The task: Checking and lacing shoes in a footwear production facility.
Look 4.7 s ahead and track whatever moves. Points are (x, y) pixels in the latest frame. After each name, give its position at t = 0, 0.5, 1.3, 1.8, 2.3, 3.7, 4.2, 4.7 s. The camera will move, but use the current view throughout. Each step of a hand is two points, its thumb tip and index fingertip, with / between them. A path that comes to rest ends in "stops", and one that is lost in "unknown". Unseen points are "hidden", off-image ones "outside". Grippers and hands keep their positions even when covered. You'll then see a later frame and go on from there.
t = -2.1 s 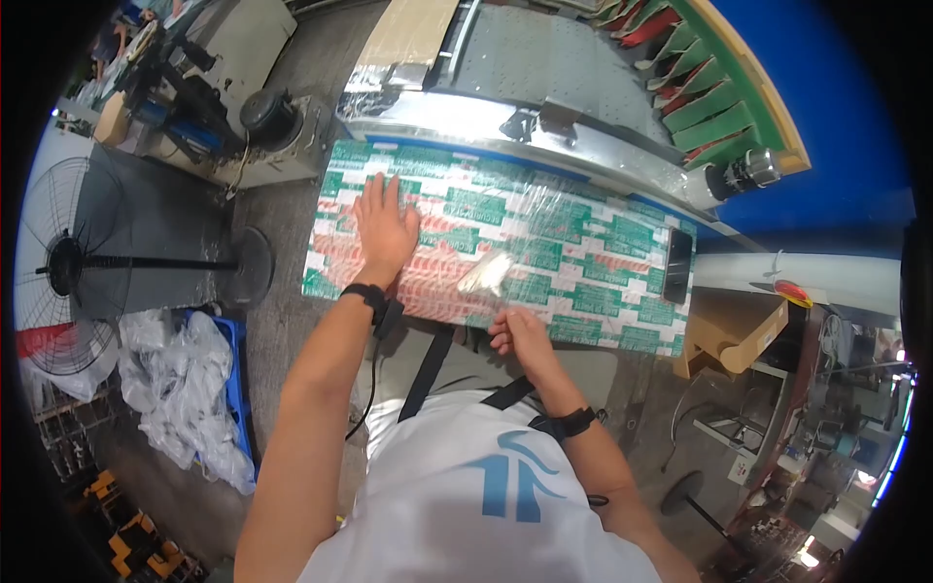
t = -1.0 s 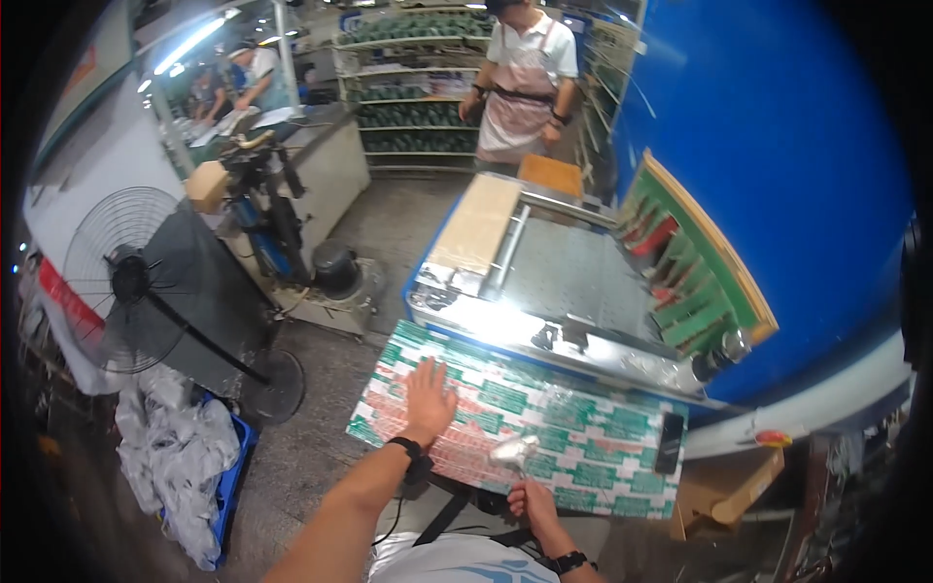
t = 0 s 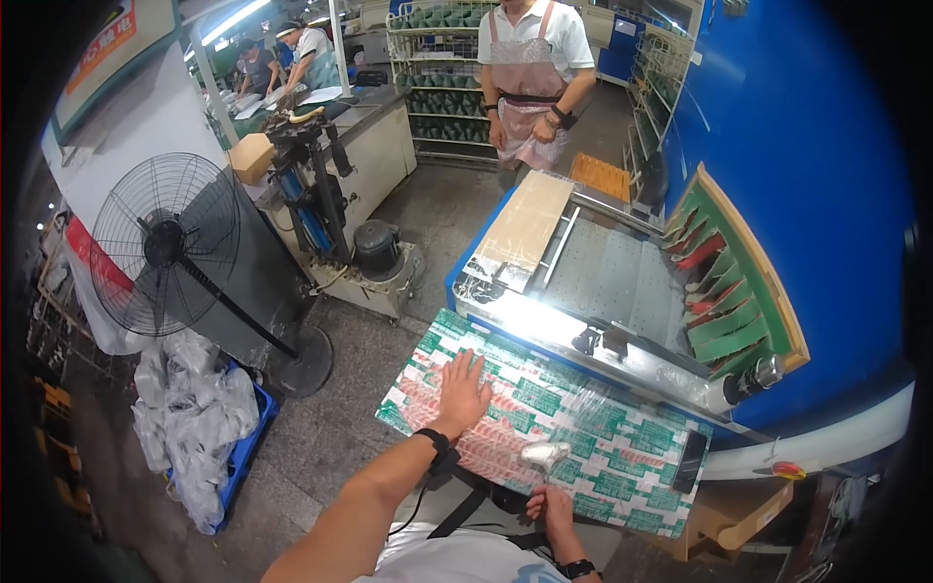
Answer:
awl tool with white wrapped handle: (545, 455) (545, 454) (547, 461) (548, 465) (633, 430) (626, 428) (639, 435) (640, 442)
left hand: (486, 385)/(480, 357) (586, 161)/(491, 99) (451, 349)/(440, 324) (452, 352)/(440, 326) (552, 253)/(504, 180) (617, 316)/(611, 314) (553, 353)/(550, 302) (474, 356)/(464, 329)
right hand: (550, 486)/(534, 492) (548, 488)/(532, 493) (553, 491)/(534, 498) (555, 492)/(536, 502) (628, 456)/(616, 461) (607, 454)/(619, 441) (629, 467)/(642, 452) (647, 456)/(651, 448)

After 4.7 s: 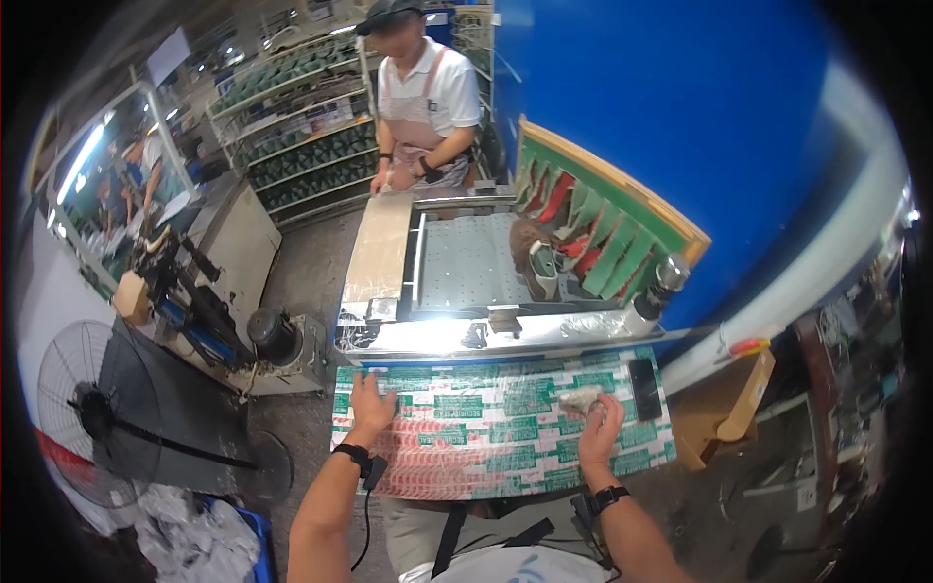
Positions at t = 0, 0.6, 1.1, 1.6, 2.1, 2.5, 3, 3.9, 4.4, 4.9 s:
brown lace-up shoe: (535, 258) (524, 255) (518, 257) (503, 442) (506, 443) (506, 443) (506, 443) (506, 443) (501, 429) (485, 413)
brown lace-up shoe: hidden hidden hidden hidden hidden (560, 255) (556, 264) (435, 419) (450, 413) (470, 434)
right hand: (598, 406)/(598, 396) (531, 273)/(556, 261) (542, 278)/(546, 266) (534, 414)/(510, 410) (458, 204)/(435, 206) (553, 248)/(574, 240) (551, 256)/(572, 247) (463, 410)/(439, 396) (483, 450)/(534, 412) (557, 420)/(567, 381)

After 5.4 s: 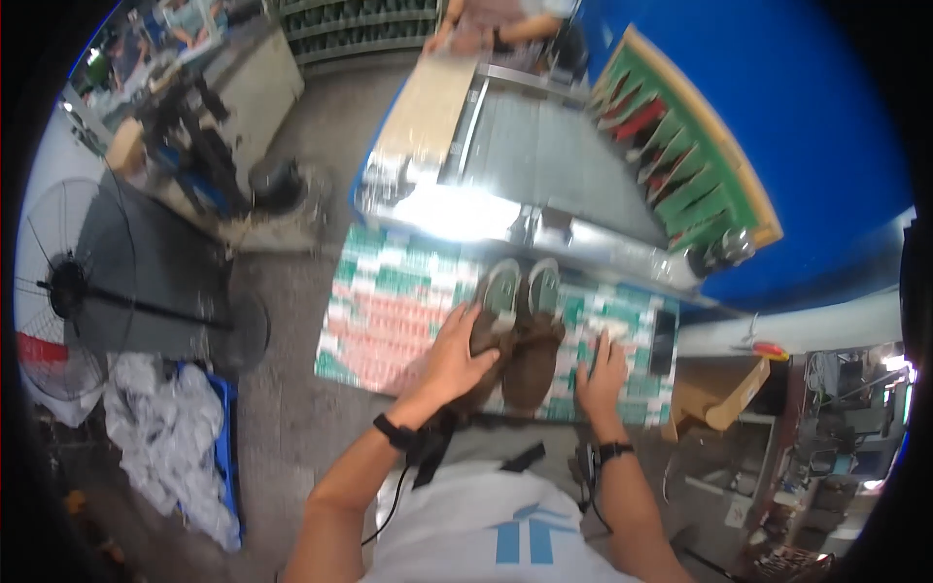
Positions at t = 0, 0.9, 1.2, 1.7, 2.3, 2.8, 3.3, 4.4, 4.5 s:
left hand: (495, 349)/(473, 298) (462, 367)/(474, 346) (452, 368)/(468, 347) (443, 372)/(457, 356) (436, 350)/(453, 341) (444, 356)/(455, 349) (456, 357)/(453, 322) (479, 360)/(467, 333) (480, 360)/(468, 333)
right hand: (583, 367)/(608, 332) (508, 348)/(513, 330) (503, 350)/(510, 342) (510, 349)/(508, 348) (500, 344)/(502, 338) (505, 340)/(506, 337) (498, 334)/(497, 321) (520, 318)/(525, 314) (523, 319)/(527, 316)

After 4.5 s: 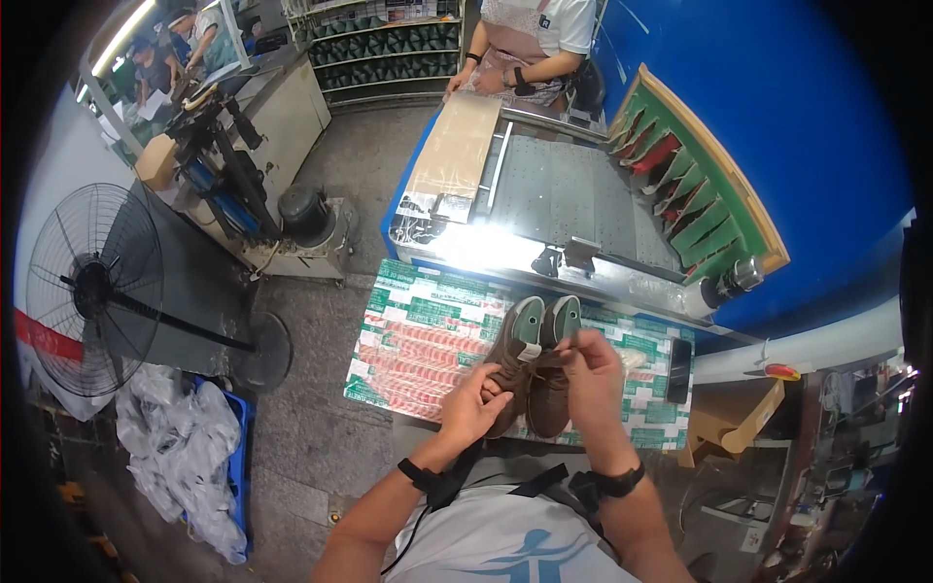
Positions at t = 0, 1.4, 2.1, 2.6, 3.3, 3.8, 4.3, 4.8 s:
brown lace-up shoe: (510, 361) (515, 389) (509, 369) stops
left hand: (505, 394)/(493, 368) (506, 366)/(503, 347) (473, 362)/(481, 359) (426, 340)/(446, 342) (514, 380)/(504, 372) (511, 378)/(511, 372) stops
right hand: (549, 354)/(553, 351) (525, 316)/(533, 294) (497, 454)/(502, 452) (532, 499)/(535, 490) (568, 390)/(569, 379) (520, 376)/(528, 365) (518, 381)/(527, 375) (535, 385)/(547, 378)

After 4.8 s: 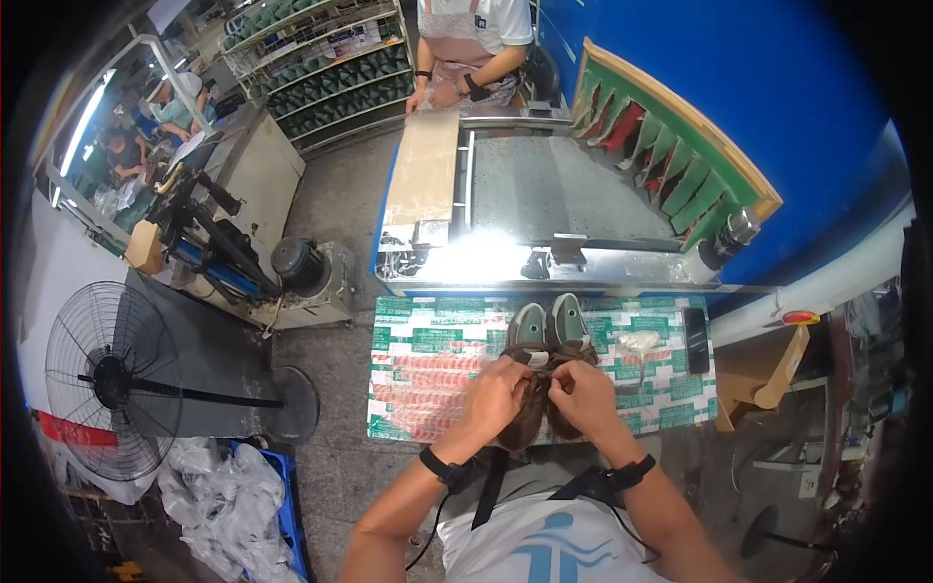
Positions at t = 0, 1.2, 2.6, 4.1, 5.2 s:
awl tool with white wrapped handle: (639, 344) (639, 344) (639, 344) (660, 357) (576, 426)
brown lace-up shoe: (525, 375) (521, 371) (525, 386) (525, 372) (516, 392)
left hand: (521, 380)/(525, 373) (526, 386)/(527, 378) (519, 406)/(525, 400) (531, 388)/(511, 389) (534, 336)/(536, 329)
right hand: (548, 384)/(558, 375) (540, 389)/(548, 384) (618, 469)/(606, 468) (646, 364)/(655, 356) (577, 403)/(566, 387)

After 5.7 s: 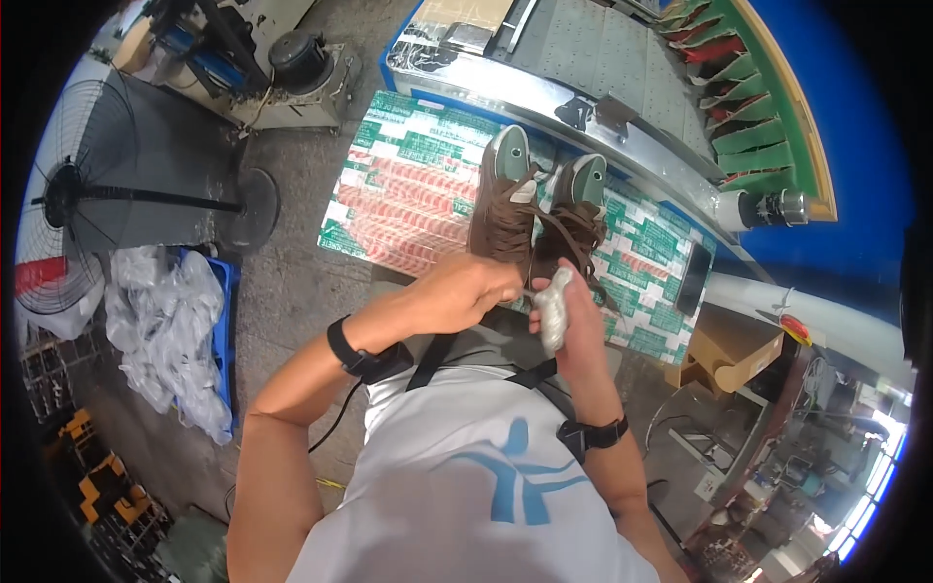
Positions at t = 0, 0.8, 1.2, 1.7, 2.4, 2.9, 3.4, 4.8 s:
awl tool with white wrapped handle: (553, 309) (528, 339) (517, 278) (457, 329) (544, 339) (529, 277) (540, 293) (604, 265)
left hand: (510, 291)/(508, 290) (501, 285)/(484, 305) (513, 161)/(504, 125) (516, 172)/(509, 129) (482, 110)/(486, 90) (527, 208)/(512, 125) (526, 204)/(525, 128) (514, 224)/(475, 179)
right hand: (571, 283)/(565, 259) (546, 311)/(503, 294) (496, 282)/(519, 222) (445, 331)/(446, 281) (521, 349)/(549, 289) (516, 279)/(541, 227) (521, 296)/(553, 248) (603, 261)/(642, 239)

